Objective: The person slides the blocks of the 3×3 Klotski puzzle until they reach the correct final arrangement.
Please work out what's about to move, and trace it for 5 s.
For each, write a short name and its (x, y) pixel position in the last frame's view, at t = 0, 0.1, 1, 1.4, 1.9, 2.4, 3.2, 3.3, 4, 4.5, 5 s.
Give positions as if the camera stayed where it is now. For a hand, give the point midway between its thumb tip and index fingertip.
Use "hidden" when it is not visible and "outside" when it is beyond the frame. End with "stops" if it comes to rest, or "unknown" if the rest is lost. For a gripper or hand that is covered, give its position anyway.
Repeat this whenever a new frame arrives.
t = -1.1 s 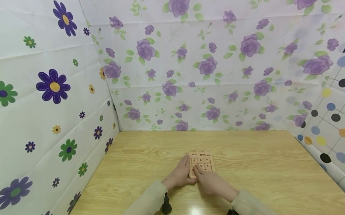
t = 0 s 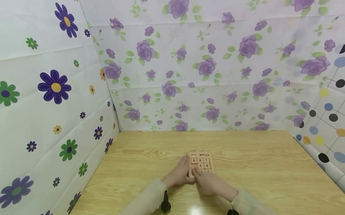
right hand: (192, 174) (193, 175) (194, 179) (194, 176) (192, 171) (191, 168) (191, 166) (191, 166) (191, 169) stops

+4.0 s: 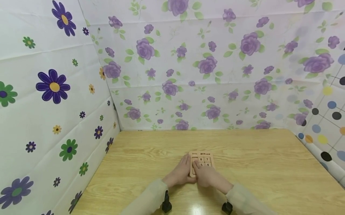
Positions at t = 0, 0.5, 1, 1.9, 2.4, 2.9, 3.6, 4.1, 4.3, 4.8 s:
right hand: (192, 168) (192, 169) (192, 170) (197, 166) (197, 165) (195, 164) (191, 164) (196, 165) (200, 164) (204, 165)

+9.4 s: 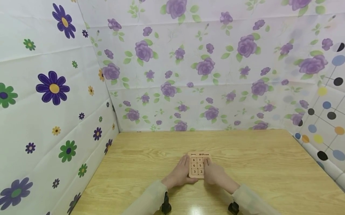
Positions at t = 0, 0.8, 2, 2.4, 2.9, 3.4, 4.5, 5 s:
right hand: (203, 164) (205, 171) (203, 172) (203, 170) (203, 169) (202, 169) (198, 175) (200, 176)

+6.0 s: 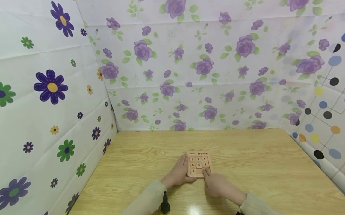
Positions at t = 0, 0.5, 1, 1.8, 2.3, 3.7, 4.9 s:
right hand: (202, 175) (203, 175) (200, 175) (190, 175) (190, 176) (196, 177) (193, 173)

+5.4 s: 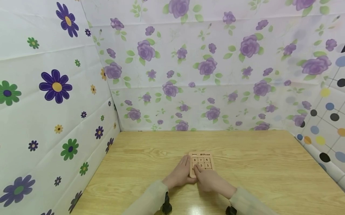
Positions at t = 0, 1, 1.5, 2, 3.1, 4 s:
right hand: (193, 172) (194, 174) (194, 176) (194, 179) (192, 172) (191, 165)

